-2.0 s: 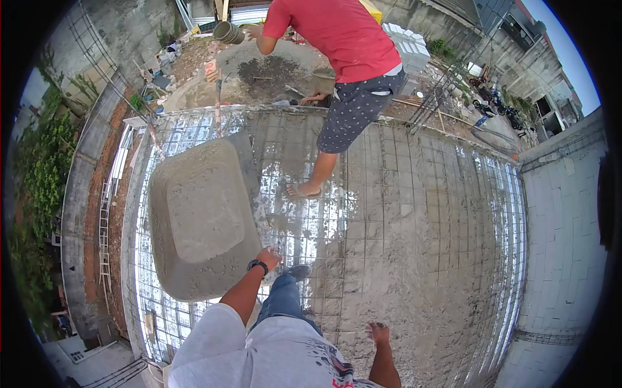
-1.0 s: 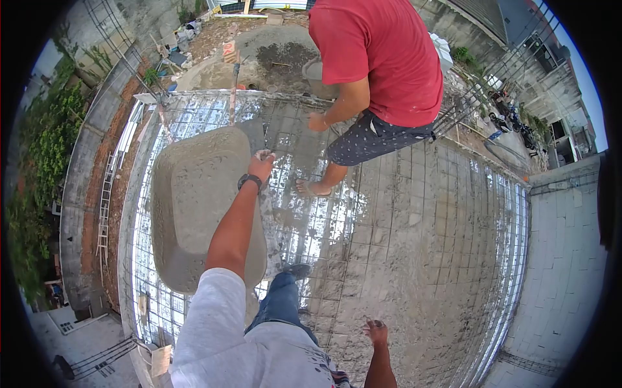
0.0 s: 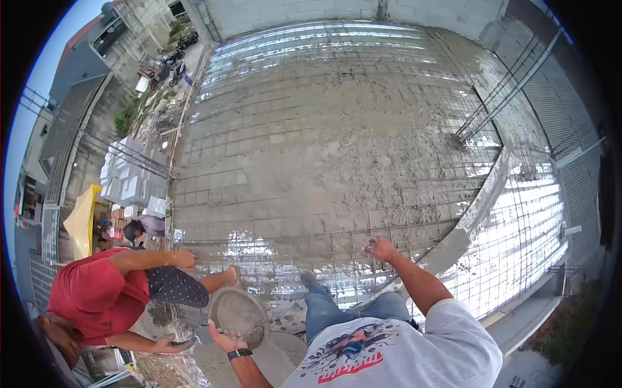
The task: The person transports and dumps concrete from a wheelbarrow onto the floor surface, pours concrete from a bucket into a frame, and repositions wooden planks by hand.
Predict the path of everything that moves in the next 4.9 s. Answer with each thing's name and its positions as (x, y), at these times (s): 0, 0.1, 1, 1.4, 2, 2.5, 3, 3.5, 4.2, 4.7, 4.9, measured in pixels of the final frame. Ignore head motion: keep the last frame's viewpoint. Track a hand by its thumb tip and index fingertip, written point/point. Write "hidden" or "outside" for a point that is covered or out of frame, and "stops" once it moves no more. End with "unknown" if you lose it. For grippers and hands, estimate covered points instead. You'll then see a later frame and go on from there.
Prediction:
cement-coated bucket: (239, 318) (293, 306) (514, 215) (524, 191) (539, 172) (557, 154) (568, 145) (570, 141) (560, 146) (555, 141) (554, 140)
left hand: (206, 323)/(219, 331) (251, 302)/(262, 317) (516, 181)/(515, 191) (525, 168)/(520, 176) (540, 149)/(536, 157) (556, 142)/(555, 145) (567, 137)/(567, 138) (571, 142)/(570, 142) (565, 144)/(561, 144) (559, 140)/(556, 140) (558, 138)/(555, 138)
right hand: (366, 251)/(374, 244) (418, 257)/(423, 255) (515, 342)/(512, 345) (544, 315)/(541, 317) (582, 226)/(581, 230) (582, 219)/(582, 222) (581, 184)/(580, 187) (565, 159)/(564, 162) (560, 154)/(560, 156) (556, 147)/(555, 149) (556, 146)/(555, 149)

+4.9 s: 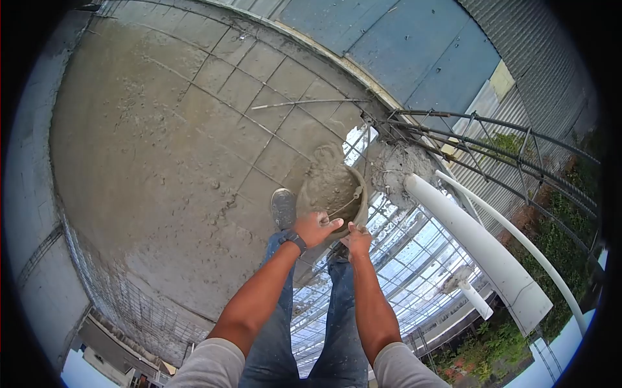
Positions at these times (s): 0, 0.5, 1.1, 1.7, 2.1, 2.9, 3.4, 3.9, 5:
cement-coated bucket: (332, 197) (335, 201) (342, 203) (357, 214) (396, 185) (380, 165) (374, 148) (373, 179) (397, 190)
left hand: (342, 224)/(323, 227) (341, 241)/(336, 227) (357, 238)/(350, 230) (374, 244)/(375, 235) (414, 179)/(418, 174) (397, 151)/(401, 143) (393, 130)/(398, 124) (387, 164)/(391, 157) (387, 164)/(377, 160)
right hand: (351, 223)/(355, 226) (350, 222)/(350, 224) (372, 221)/(359, 222) (375, 224)/(362, 213) (403, 190)/(392, 172) (394, 171)/(382, 152) (381, 155)/(370, 136) (384, 189)/(374, 170) (425, 215)/(416, 198)

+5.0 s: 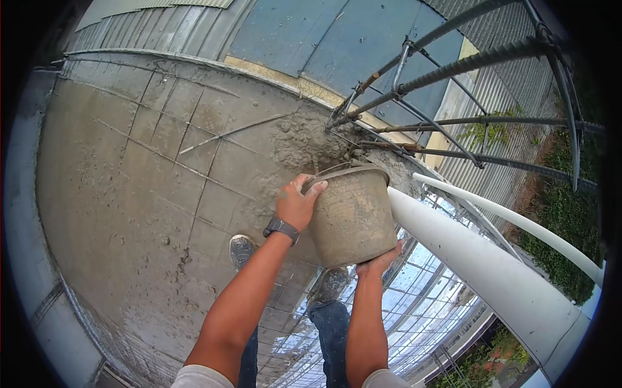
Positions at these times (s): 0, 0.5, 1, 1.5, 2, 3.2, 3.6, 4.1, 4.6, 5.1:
cement-coated bucket: (350, 216) (331, 212) (293, 336) outside outside outside outside outside outside outside
left hand: (323, 184)/(310, 182) (282, 195)/(276, 202) (224, 377)/(228, 365) outside outside outside outside outside outside outside
right hand: (401, 240)/(384, 219) (400, 223)/(381, 206) (379, 292)/(341, 284) outside/(352, 387) outside outside outside outside outside outside

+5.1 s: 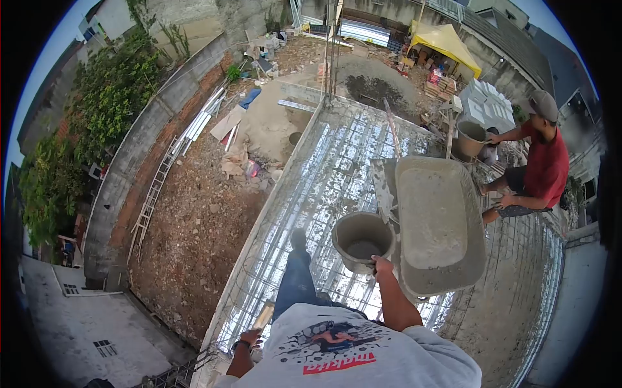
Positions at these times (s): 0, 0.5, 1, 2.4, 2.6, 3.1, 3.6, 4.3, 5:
cement-coated bucket: (363, 242) (388, 133) (411, 99) (418, 75) (420, 84) (424, 91) (436, 74) (479, 125) (470, 128)
left hand: (260, 329)/(260, 331) (247, 147)/(244, 153) (303, 105)/(296, 109) (335, 43)/(327, 49) (334, 44)/(326, 49) (330, 47)/(322, 52) (358, 48)/(352, 55) (393, 50)/(387, 52) (427, 79)/(425, 77)
right hand: (373, 255)/(375, 257) (399, 150)/(402, 154) (418, 106)/(419, 108) (424, 72)/(426, 76) (427, 80)/(431, 85) (429, 87)/(430, 91) (438, 75)/(437, 76) (471, 119)/(467, 121) (399, 126)/(393, 126)

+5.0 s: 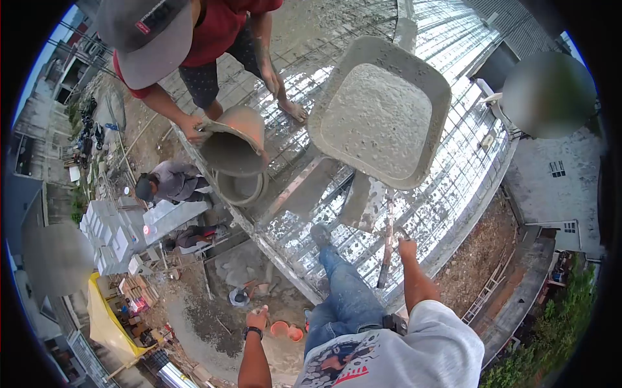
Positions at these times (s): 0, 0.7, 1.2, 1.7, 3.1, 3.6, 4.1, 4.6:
cement-coated red wheelbarrow: (379, 114) (379, 115) (383, 109) (394, 89) (423, 18) outside outside outside
left hand: (267, 309)/(265, 314) (285, 207)/(274, 199) (278, 218)/(262, 220) (279, 187)/(265, 186) (379, 45)/(371, 50) (394, 15)/(387, 18) outside outside
right hand: (396, 237)/(400, 241) (399, 244)/(392, 253) (379, 260)/(378, 271) (400, 229)/(402, 244) (464, 67)/(469, 74) (460, 28)/(464, 32) (450, 1)/(454, 5) outside

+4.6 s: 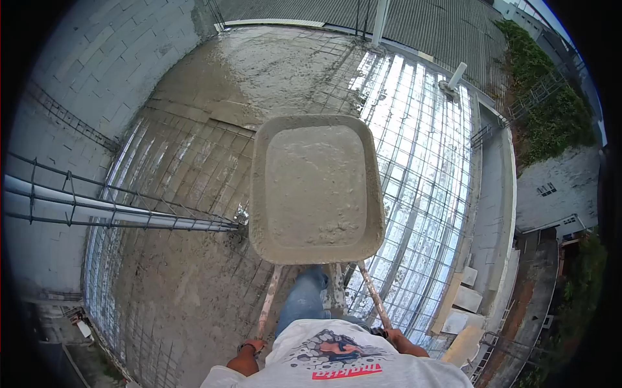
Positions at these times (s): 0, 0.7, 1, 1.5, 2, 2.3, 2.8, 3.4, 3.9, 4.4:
cement-coated red wheelbarrow: (316, 189) (313, 101) (313, 73) (317, 51) (323, 19) (323, 5) outside outside outside outside
left hand: (268, 345)/(262, 348) (241, 217)/(234, 224) (243, 158)/(234, 165) (245, 111)/(236, 119) (259, 42)/(243, 47) (262, 22)/(252, 23) outside outside outside outside
right hand: (378, 333)/(385, 335) (361, 208)/(369, 222) (349, 156)/(360, 174) (347, 99)/(357, 109) (362, 35)/(369, 41) (362, 17)/(368, 24) outside outside outside outside

